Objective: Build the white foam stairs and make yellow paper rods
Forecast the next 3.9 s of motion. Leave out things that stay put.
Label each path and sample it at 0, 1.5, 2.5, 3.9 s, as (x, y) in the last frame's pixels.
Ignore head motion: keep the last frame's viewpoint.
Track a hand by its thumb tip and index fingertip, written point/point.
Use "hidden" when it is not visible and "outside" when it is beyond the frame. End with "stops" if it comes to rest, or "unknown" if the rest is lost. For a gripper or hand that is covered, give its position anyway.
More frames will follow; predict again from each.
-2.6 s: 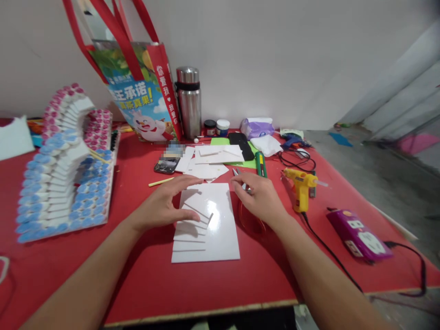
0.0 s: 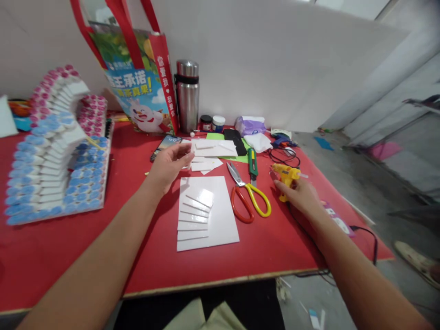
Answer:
yellow hot glue gun: (287, 176) hidden (238, 158) (228, 165)
small white foam step piece: (186, 147) (199, 168) (208, 161) (192, 160)
left hand: (197, 154)/(194, 146) (202, 171)/(200, 149) (210, 175)/(205, 150) (185, 157)/(197, 162)

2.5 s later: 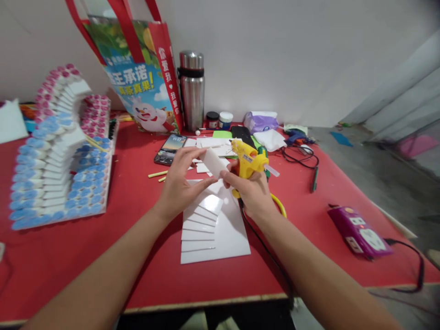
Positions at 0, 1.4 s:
yellow hot glue gun: (249, 160) (238, 170)
small white foam step piece: (214, 163) (197, 162)
left hand: (217, 179)/(210, 152) (188, 158)/(202, 164)
right hand: (222, 170)/(230, 172) (223, 171)/(229, 192)

